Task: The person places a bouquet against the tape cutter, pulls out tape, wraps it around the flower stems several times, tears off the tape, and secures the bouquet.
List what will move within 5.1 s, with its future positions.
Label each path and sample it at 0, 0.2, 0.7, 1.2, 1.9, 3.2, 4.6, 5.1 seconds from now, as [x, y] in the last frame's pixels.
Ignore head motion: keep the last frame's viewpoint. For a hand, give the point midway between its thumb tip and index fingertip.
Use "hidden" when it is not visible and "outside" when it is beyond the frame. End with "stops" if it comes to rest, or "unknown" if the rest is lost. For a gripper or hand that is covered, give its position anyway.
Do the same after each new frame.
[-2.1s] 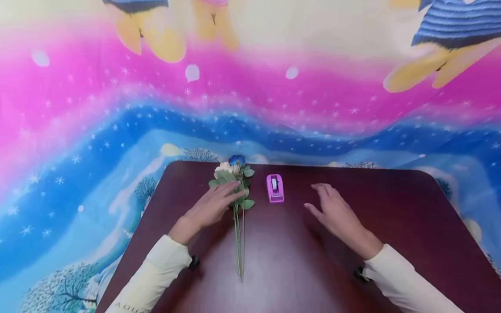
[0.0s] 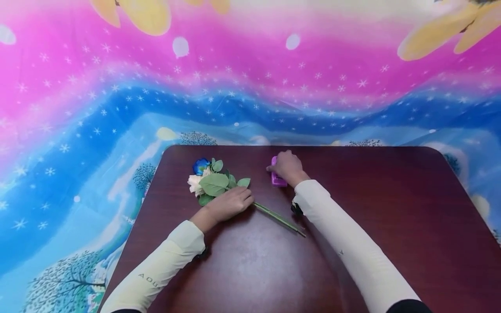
bouquet of blue and cream flowers: [223, 187] [224, 187] [223, 190] [225, 192] [229, 192] [233, 198] [235, 195] [237, 193]
left hand: [251, 199] [254, 199] [258, 195] [260, 194] [263, 196] [267, 198] [269, 198] [272, 196]
right hand: [277, 168] [277, 169] [277, 172] [280, 171] [290, 202] [292, 195] [285, 184] [285, 180]

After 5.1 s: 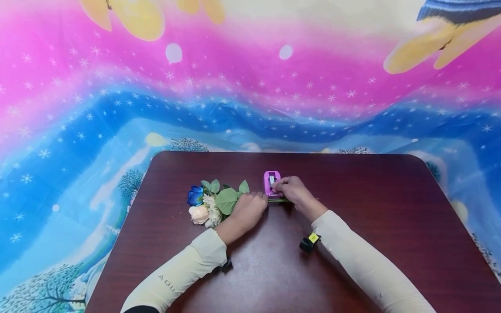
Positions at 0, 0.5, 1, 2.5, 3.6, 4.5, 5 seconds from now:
right hand: [277, 186] [279, 190] [281, 200] [280, 203] [274, 192] stops

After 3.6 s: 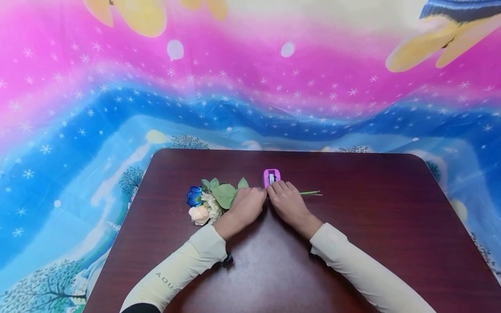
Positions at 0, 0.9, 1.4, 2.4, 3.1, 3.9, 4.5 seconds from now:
right hand: [274, 190] [277, 187] [277, 189] [285, 194] [284, 196] [283, 198] [286, 194]

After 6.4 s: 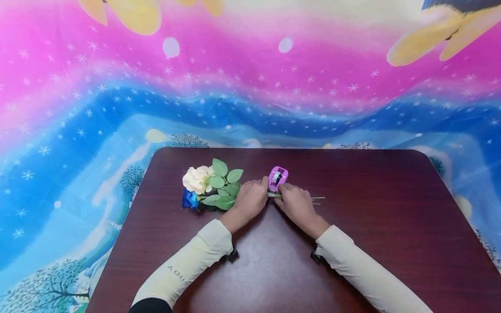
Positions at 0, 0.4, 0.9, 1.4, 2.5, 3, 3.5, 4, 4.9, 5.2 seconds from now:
bouquet of blue and cream flowers: [223, 187] [223, 185] [223, 190] [222, 189] [218, 194] [218, 200] [222, 202] [222, 200] stops
pink tape dispenser: [277, 179] [274, 179] [270, 179] stops
left hand: [267, 188] [265, 189] [268, 187] [267, 188] [266, 186] [266, 196] [265, 194] [269, 199] [263, 195] [265, 195]

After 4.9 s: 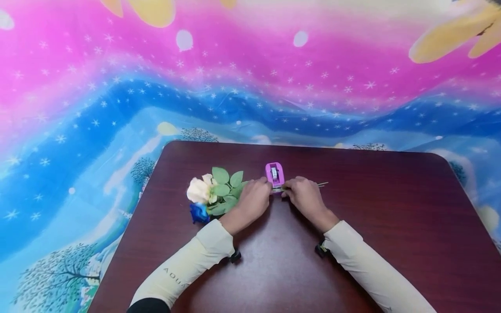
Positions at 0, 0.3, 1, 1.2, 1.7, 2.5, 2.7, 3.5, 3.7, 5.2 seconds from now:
left hand: [270, 193] [273, 193] [273, 186] [275, 187] [269, 182] [270, 179] [272, 184] [270, 190] stops

